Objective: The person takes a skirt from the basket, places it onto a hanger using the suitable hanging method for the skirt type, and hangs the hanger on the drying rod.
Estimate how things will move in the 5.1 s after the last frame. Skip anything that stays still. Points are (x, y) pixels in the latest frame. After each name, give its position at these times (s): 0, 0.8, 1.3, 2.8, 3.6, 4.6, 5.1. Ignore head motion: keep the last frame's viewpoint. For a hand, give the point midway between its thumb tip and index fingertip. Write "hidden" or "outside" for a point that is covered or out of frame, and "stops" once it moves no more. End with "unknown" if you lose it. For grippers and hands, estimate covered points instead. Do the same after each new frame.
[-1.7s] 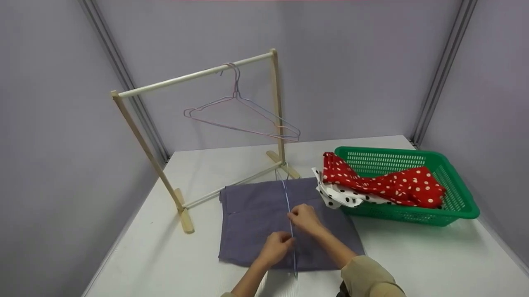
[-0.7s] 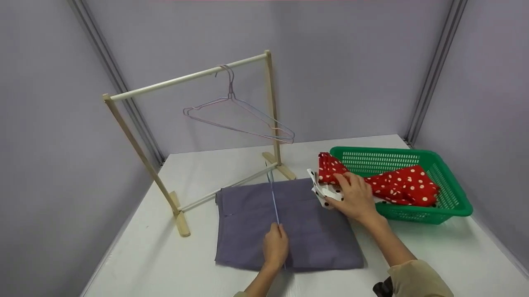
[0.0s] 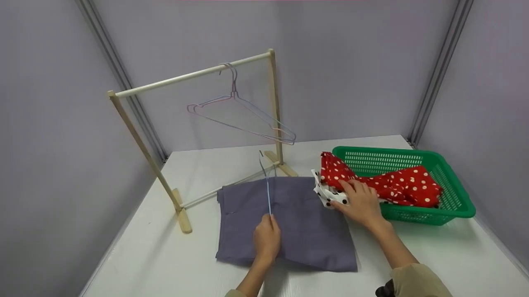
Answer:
purple skirt: (285, 223) (268, 205) (239, 198) (196, 177) (190, 184) stops
light blue hanger: (269, 194) (236, 161) (208, 148) (153, 123) (153, 132) (154, 134) (155, 143)
left hand: (272, 219) (241, 189) (215, 174) (161, 143) (156, 154) (158, 159) (193, 152)
right hand: (335, 192) (336, 192) (336, 192) (337, 192) (337, 192) (354, 194) (391, 197)

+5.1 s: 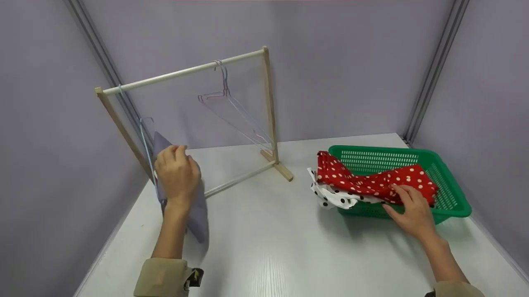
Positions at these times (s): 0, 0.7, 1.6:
left hand: (185, 153) (311, 175) unknown
right hand: (388, 197) (410, 212) unknown

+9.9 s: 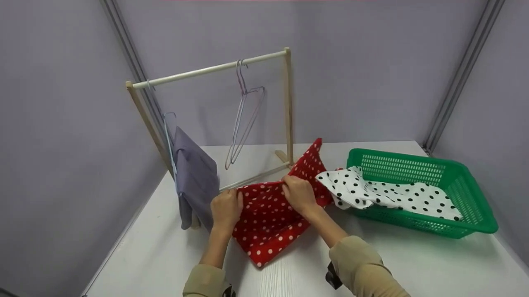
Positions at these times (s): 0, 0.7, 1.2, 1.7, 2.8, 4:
red polka-dot skirt: (273, 213) (271, 209) (275, 209) (281, 208) (284, 206) (280, 210)
left hand: (236, 194) (229, 191) (237, 211) (246, 217) (258, 236) (258, 238)
right hand: (282, 185) (289, 219) (309, 228) (304, 242) (311, 247) (303, 214)

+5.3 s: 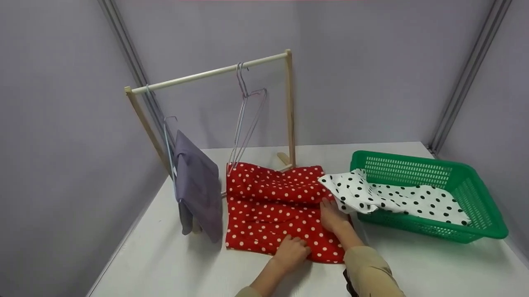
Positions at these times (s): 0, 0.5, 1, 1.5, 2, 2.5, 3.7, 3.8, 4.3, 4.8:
red polka-dot skirt: (281, 213) (280, 216) (283, 220) (283, 218) (283, 219) (285, 220) stops
left hand: (304, 254) (299, 261) (297, 268) (300, 269) (302, 268) (295, 258) (226, 156) stops
right hand: (321, 208) (325, 207) (322, 213) (304, 234) (316, 236) stops

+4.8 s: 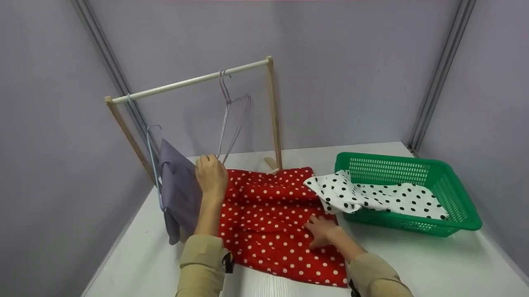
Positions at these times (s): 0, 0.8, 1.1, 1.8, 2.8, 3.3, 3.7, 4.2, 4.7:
lavender hanger: (229, 125) (229, 121) (229, 122) (227, 112) (250, 183) (222, 192) (218, 197) (216, 201) (219, 203)
left hand: (214, 162) (225, 151) (227, 153) (224, 145) (241, 228) (218, 238) (214, 240) (215, 246) (218, 248)
right hand: (306, 238) (306, 238) (306, 238) (306, 239) (306, 238) (304, 239) (266, 253) (260, 262) (262, 244)

